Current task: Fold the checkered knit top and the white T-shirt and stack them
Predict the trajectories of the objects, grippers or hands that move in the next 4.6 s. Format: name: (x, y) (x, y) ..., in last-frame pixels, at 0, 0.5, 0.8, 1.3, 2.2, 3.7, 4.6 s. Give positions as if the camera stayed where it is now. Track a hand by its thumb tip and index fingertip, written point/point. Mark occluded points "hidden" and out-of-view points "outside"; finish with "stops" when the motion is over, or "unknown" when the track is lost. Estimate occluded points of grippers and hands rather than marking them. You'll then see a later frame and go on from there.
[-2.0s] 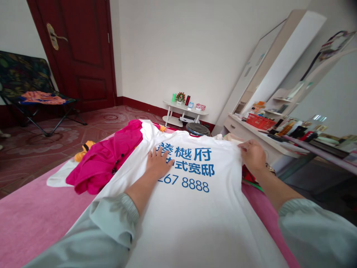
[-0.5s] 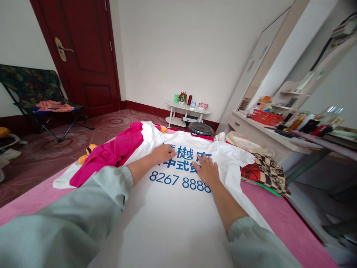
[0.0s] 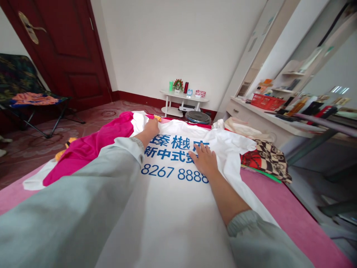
left hand: (156, 129)/(156, 122) (180, 138)/(176, 129) (181, 142)/(176, 138) (182, 143)/(178, 137) (180, 163)/(174, 151) (147, 142)/(144, 133) (169, 128)/(164, 120)

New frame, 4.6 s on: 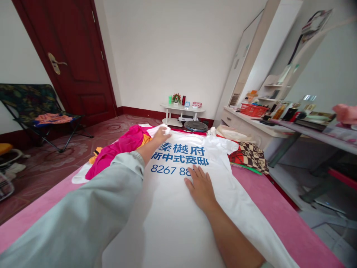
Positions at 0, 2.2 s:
left hand: (171, 136)/(166, 130) (101, 226)/(105, 235)
right hand: (187, 178)/(188, 168) (175, 138)/(175, 137)

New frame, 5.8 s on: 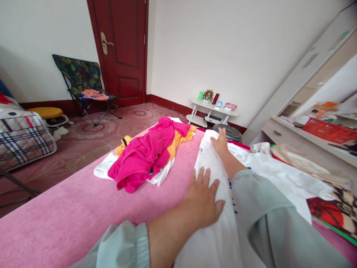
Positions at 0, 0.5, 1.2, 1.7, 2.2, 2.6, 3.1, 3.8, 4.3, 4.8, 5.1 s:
white T-shirt with blue print: hidden (233, 216) (234, 219) (234, 221) (234, 221) (230, 218) (230, 218) (242, 226) (238, 219) (242, 226) (256, 249)

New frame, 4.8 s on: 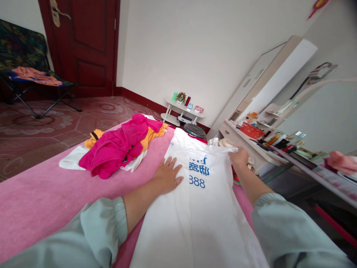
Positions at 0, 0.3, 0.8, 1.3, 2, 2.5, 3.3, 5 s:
white T-shirt with blue print: (194, 192) (197, 198) (193, 195) (203, 199) (176, 190) (181, 202) (182, 208) (175, 185)
left hand: (183, 177)/(181, 166) (183, 178)/(182, 166) (199, 170)/(197, 160) (204, 151)/(199, 148) (180, 144)/(177, 141) (195, 176)/(189, 161) (183, 189)/(186, 184) (173, 133)/(172, 132)
right hand: (225, 150)/(225, 145) (216, 170)/(213, 162) (260, 262)/outside outside/(259, 260) unknown

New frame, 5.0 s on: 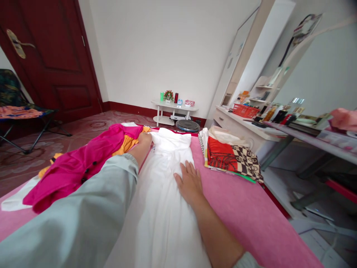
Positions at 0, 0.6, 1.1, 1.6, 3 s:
white T-shirt with blue print: (166, 191) (169, 191) (171, 185) hidden (166, 187)
left hand: (152, 134)/(152, 133) (185, 175)/(188, 166) (186, 175)/(190, 167) (184, 175)/(190, 169) (155, 145)/(156, 143)
right hand: (177, 173)/(181, 163) (192, 165)/(190, 159) (190, 131)/(187, 140) unknown

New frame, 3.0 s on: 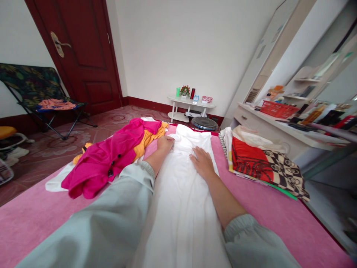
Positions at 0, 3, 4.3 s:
left hand: (174, 142)/(174, 140) (189, 162)/(196, 165) (181, 146)/(181, 146)
right hand: (192, 155)/(193, 149) (209, 147)/(214, 143) (196, 147)/(197, 141)

